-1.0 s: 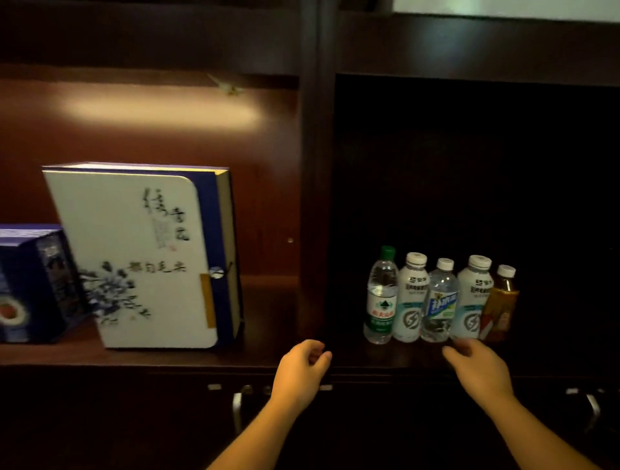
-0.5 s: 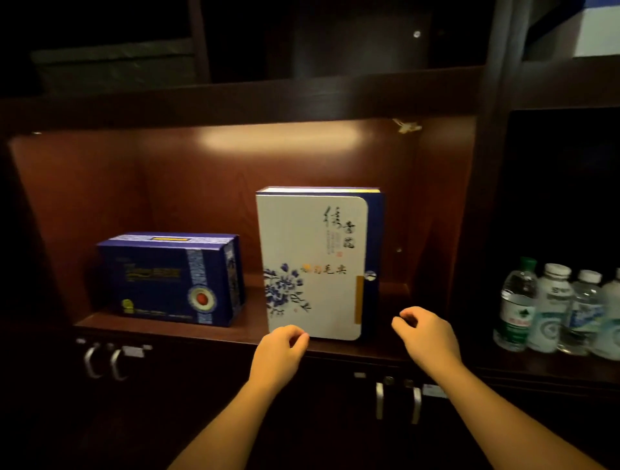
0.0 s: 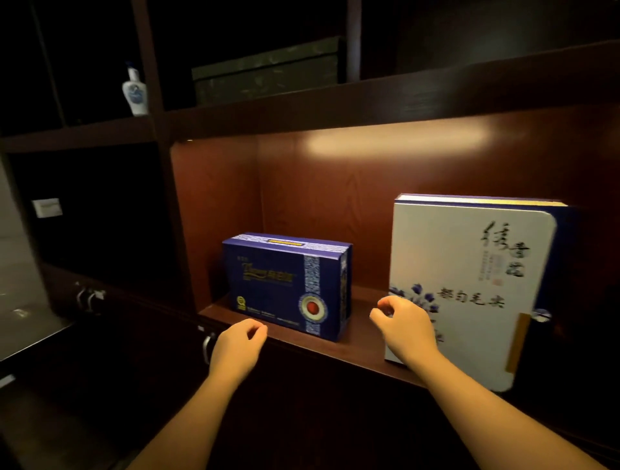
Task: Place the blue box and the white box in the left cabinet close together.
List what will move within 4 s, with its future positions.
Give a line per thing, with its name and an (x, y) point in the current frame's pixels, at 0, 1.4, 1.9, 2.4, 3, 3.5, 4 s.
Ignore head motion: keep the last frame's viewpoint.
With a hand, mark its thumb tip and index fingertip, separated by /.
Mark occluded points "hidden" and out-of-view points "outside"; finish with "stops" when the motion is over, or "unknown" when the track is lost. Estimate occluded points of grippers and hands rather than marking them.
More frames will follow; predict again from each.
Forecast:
blue Deepure tea box: (287, 285) (300, 296) (321, 301) (319, 297) (319, 300) (318, 299) (316, 295)
left hand: (264, 327)/(265, 333) (255, 299)/(245, 288) (273, 304)/(262, 292) (273, 304)/(262, 293) stops
right hand: (374, 308)/(377, 302) (327, 264)/(337, 259) (359, 275)/(369, 265) (370, 284)/(377, 272) (489, 318)/(556, 321) (488, 318)/(540, 323) (493, 319)/(533, 323)

